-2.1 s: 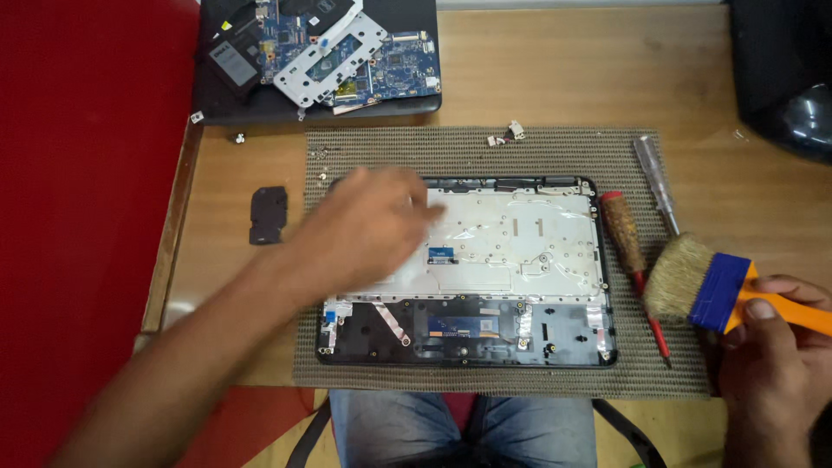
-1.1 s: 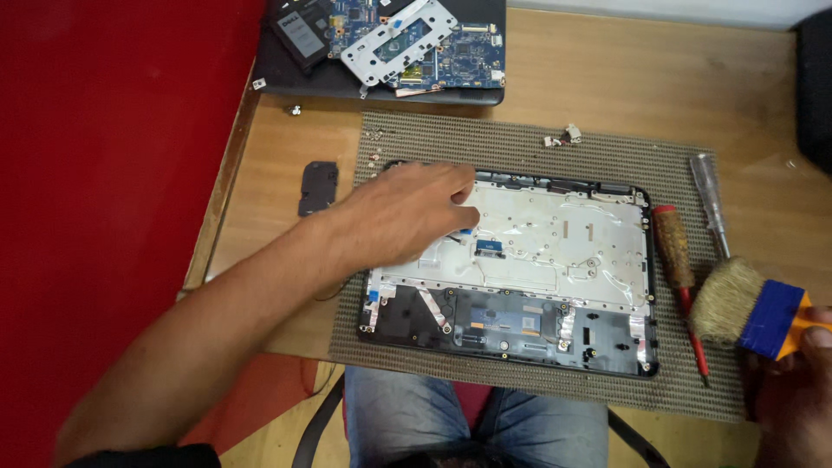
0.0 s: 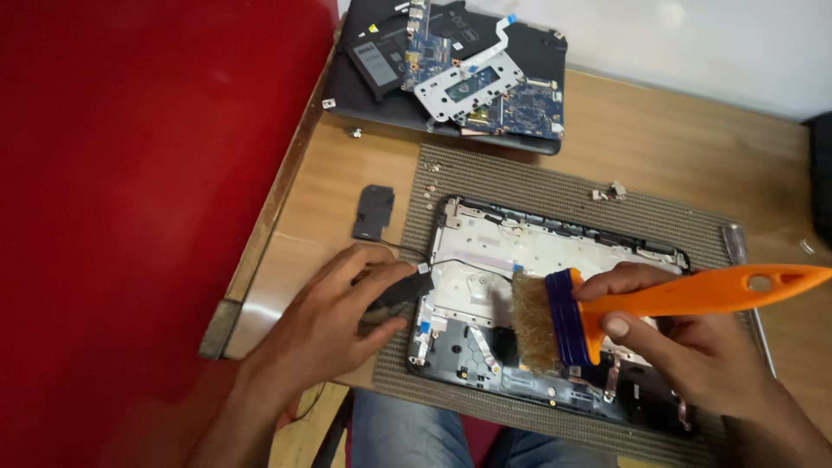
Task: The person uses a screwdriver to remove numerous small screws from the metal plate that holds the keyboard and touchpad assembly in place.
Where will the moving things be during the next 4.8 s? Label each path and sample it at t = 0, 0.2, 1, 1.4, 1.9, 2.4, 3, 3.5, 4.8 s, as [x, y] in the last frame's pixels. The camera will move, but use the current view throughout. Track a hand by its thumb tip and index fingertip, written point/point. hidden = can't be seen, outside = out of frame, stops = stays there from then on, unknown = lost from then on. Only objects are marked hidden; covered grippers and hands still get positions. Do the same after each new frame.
orange-handled paint brush: [624, 309] [619, 304] [536, 307] [551, 288] [579, 255] [519, 295] [518, 310] [735, 288] [769, 322]
long black speaker module with cable: [400, 291] [391, 282] [370, 265] [335, 264] [395, 286] [382, 270] [364, 275] [453, 301] [483, 309]
left hand: [402, 319]/[414, 268] [385, 304]/[410, 257] [395, 248]/[401, 231] [374, 261]/[409, 244] [434, 339]/[418, 326] [418, 283]/[419, 287] [411, 286]/[410, 289] [428, 311]/[426, 314] [390, 262]/[395, 244]
right hand: [609, 319]/[586, 294] [599, 314]/[578, 291] [509, 313]/[496, 316] [536, 297]/[510, 287] [556, 260]/[541, 236] [499, 318]/[471, 299] [503, 324]/[474, 305] [715, 284]/[695, 270] [771, 303]/[772, 297]

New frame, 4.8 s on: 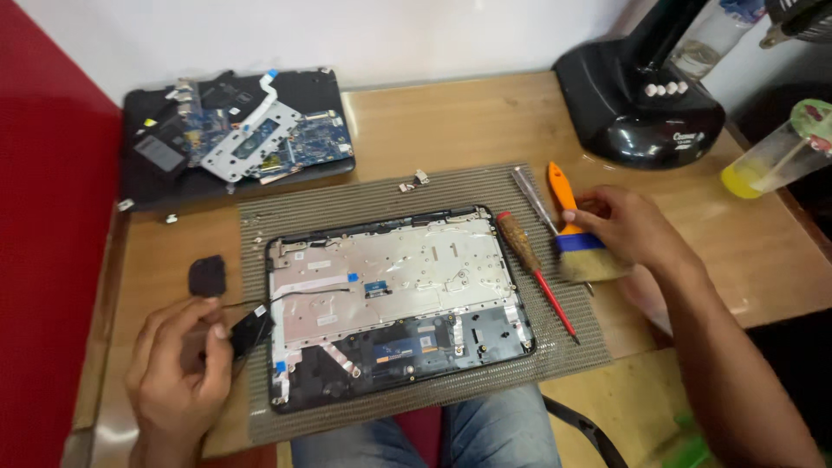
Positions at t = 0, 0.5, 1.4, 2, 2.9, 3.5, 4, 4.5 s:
orange-handled paint brush: [576, 230] [574, 202] [590, 224] stops
laptop palmrest chassis with metal keyboard plate: [394, 306] [394, 306] [394, 306] [394, 306] [400, 297] stops
left hand: [210, 321]/[209, 304] [305, 398]/[273, 352] [243, 380]/[229, 344] [228, 357]/[222, 310] [374, 385]/[382, 392] [393, 369]/[378, 358] [397, 380]/[378, 359] [390, 372]/[379, 367]
right hand: [567, 216]/[572, 210] [557, 235]/[570, 234] [544, 292]/[538, 251] [548, 289]/[544, 256] [551, 279]/[552, 259] [549, 351]/[573, 329] [517, 362]/[510, 359] [500, 372]/[502, 361]

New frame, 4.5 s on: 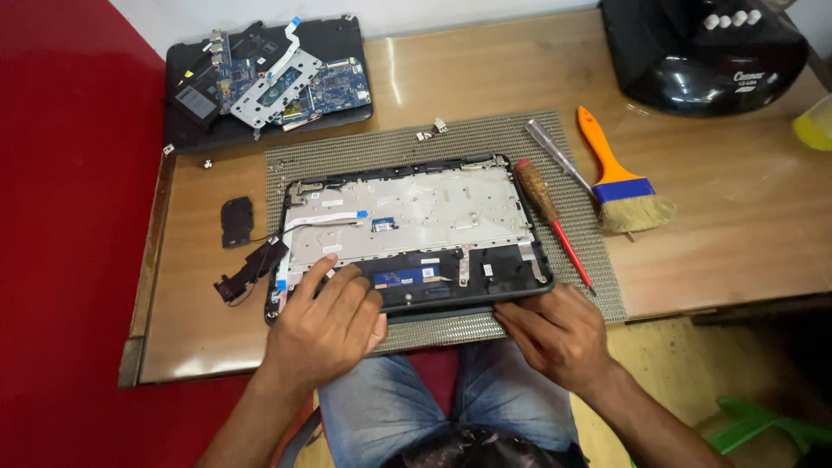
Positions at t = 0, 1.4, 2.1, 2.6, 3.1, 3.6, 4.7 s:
black touchpad with blue circuit board: [408, 277] [408, 277] [404, 276] [394, 266] [401, 260] [393, 249] [419, 317]
left hand: [382, 303]/[373, 300] [385, 289]/[391, 276] [378, 297]/[378, 302] [377, 302]/[371, 304] [360, 269]/[364, 255] [338, 257]/[347, 248] [379, 342]/[379, 346]
right hand: [497, 316]/[499, 305] [495, 320]/[499, 309] [456, 296]/[447, 263] [452, 292]/[433, 278] [451, 269]/[446, 253] [452, 260]/[449, 236] [489, 311]/[493, 297]

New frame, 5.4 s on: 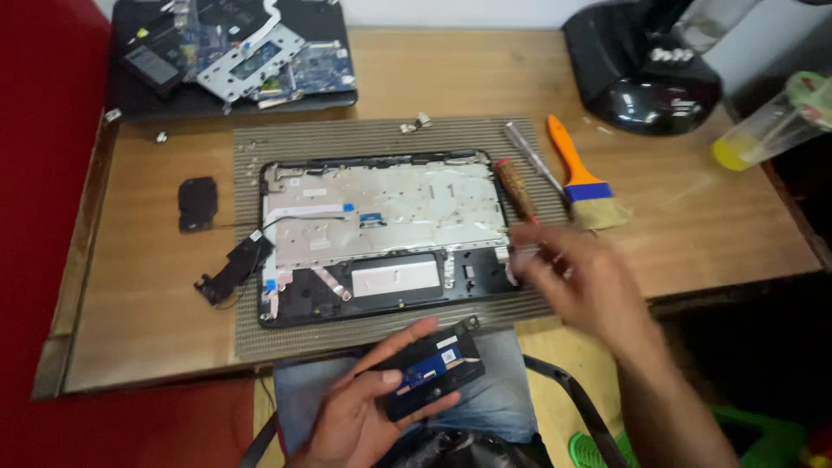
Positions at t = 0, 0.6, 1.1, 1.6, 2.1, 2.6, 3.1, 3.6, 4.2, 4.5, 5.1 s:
orange-handled paint brush: [582, 177] [569, 155] [646, 288] [597, 440] [644, 462] [654, 423] [574, 400] [571, 404] [573, 404] [577, 406] [618, 425]
black touchpad with blue circuit board: [432, 368] [442, 403] [438, 379] [512, 361] [495, 378] [497, 357] [512, 389] [516, 399] [520, 400] [525, 401] [493, 356]
left hand: [398, 376]/[430, 325] [394, 380]/[452, 367] [388, 358]/[450, 341] [454, 351]/[510, 333] [461, 395]/[482, 336] [473, 369]/[465, 309] [505, 425]/[482, 380] [504, 426]/[492, 397] [509, 432]/[498, 402] [509, 435]/[497, 409] [477, 384]/[466, 332]
right hand: [517, 262]/[510, 238] [556, 168]/[584, 148] [661, 300]/[657, 283] outside outside [681, 454]/[668, 434] [515, 413]/[543, 413] [519, 403]/[537, 408] [525, 405]/[528, 404] [524, 404]/[524, 407] [641, 454]/[596, 404]

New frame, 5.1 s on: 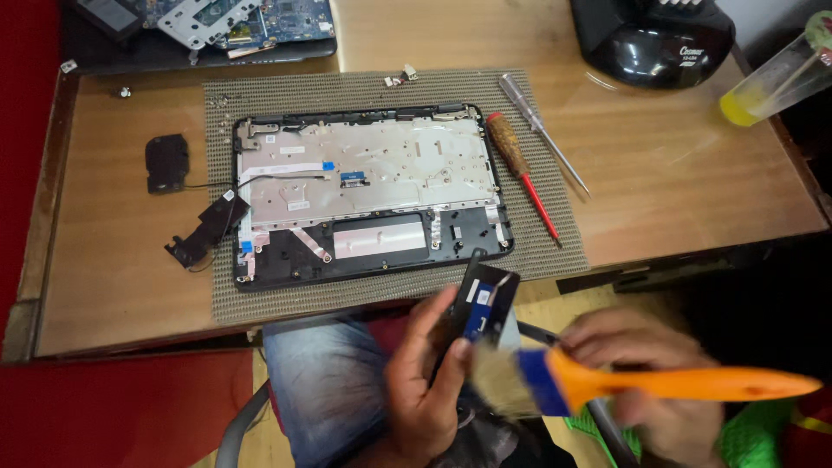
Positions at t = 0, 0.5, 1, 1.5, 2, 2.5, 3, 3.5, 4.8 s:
orange-handled paint brush: [605, 383] [590, 414] [575, 417] [574, 382] [536, 406] [596, 387] [499, 401] [467, 432] [468, 452]
black touchpad with blue circuit board: [477, 316] [468, 314] [468, 341] [463, 345] [466, 331] [459, 326] [444, 317] [434, 322] [450, 338]
left hand: [460, 345]/[450, 293] [446, 337]/[437, 288] [447, 337]/[488, 319] [443, 337]/[484, 336] [438, 332]/[469, 347] [432, 340]/[443, 285] [417, 328]/[478, 299] [403, 327]/[468, 295] [419, 355]/[480, 307]
right hand: [626, 410]/[583, 363] [588, 467]/[577, 413] [588, 447]/[564, 426] [571, 440]/[566, 384] [533, 451]/[531, 414] [603, 412]/[577, 383] [494, 453]/[490, 430] outside/[463, 454] outside

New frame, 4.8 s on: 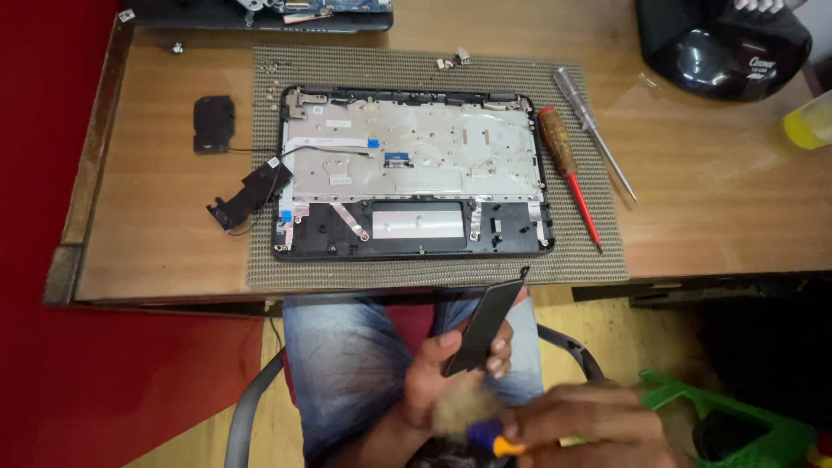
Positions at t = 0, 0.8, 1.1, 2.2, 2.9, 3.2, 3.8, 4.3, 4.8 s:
orange-handled paint brush: [504, 442] [610, 377] [596, 379] [721, 306] [666, 229] [659, 230] [661, 232] [656, 228] [654, 231]
black touchpad with blue circuit board: [484, 326] [491, 310] [498, 312] [483, 274] [433, 209] [434, 218] [437, 212] [426, 170] [194, 44]
left hand: [453, 339]/[516, 299] [458, 312]/[501, 289] [436, 311]/[504, 287] [470, 285]/[484, 265] [412, 190]/[446, 176] [409, 201]/[453, 189] [394, 208]/[442, 178] [390, 166]/[416, 137] [147, 33]/[151, 21]
right hand: outside/[520, 460] [600, 385]/[583, 365] [595, 379]/[583, 361] [731, 325]/[744, 302] [668, 228]/[673, 216] [668, 231]/[673, 219] [667, 233]/[674, 222] [669, 233]/[672, 220] [664, 238]/[666, 224]

